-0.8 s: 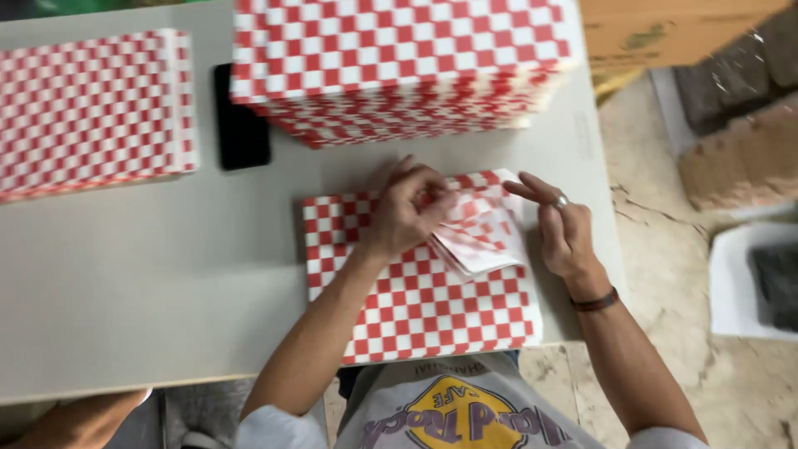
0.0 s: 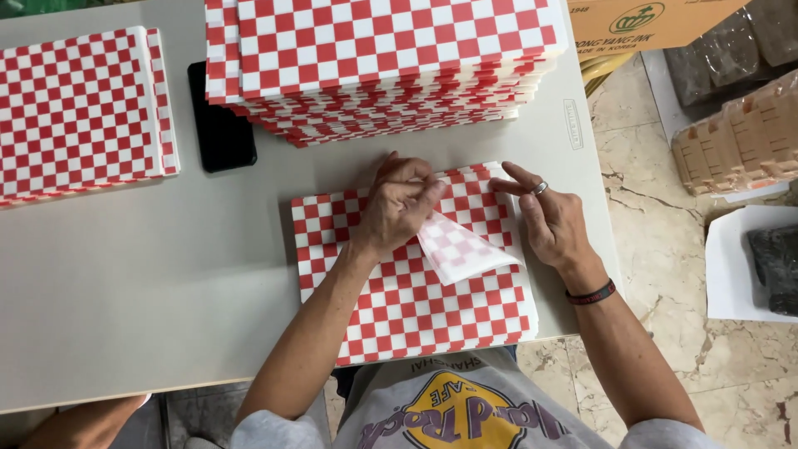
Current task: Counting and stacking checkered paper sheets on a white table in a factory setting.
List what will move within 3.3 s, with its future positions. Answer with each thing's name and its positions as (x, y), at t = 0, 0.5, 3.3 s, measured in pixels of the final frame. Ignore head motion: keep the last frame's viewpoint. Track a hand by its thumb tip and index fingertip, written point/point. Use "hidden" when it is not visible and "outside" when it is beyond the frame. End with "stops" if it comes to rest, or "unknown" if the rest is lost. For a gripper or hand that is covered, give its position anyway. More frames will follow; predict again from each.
red and white checkered paper sheets: (430, 259) (421, 267) (365, 308)
left hand: (445, 188)/(428, 216) (447, 192)/(436, 207) (355, 289)/(302, 244)
right hand: (530, 199)/(506, 165) (526, 202)/(498, 170) (510, 190)/(511, 186)

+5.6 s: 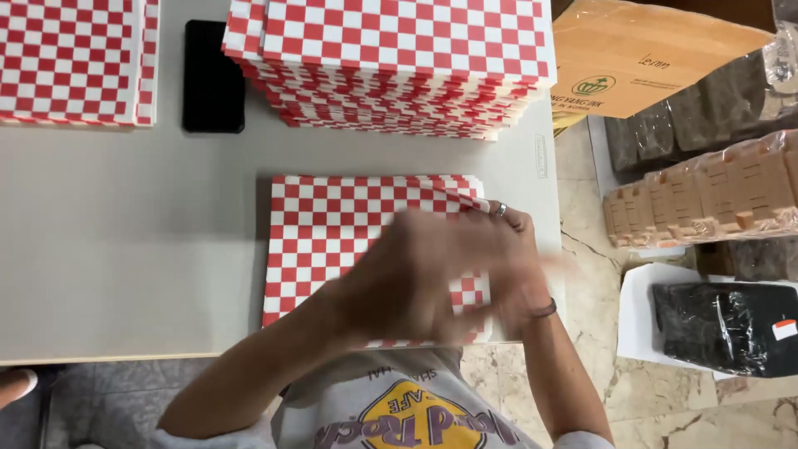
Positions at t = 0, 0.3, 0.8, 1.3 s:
red and white checkered paper sheets: (368, 256) (397, 257) (405, 254) (413, 251)
left hand: (508, 285)/(525, 266) (422, 206)/(434, 187) (430, 187)/(415, 206) (425, 177)/(417, 208)
right hand: (473, 215)/(470, 217) (463, 215)/(458, 210) (497, 211)/(473, 183) (504, 203)/(485, 182)

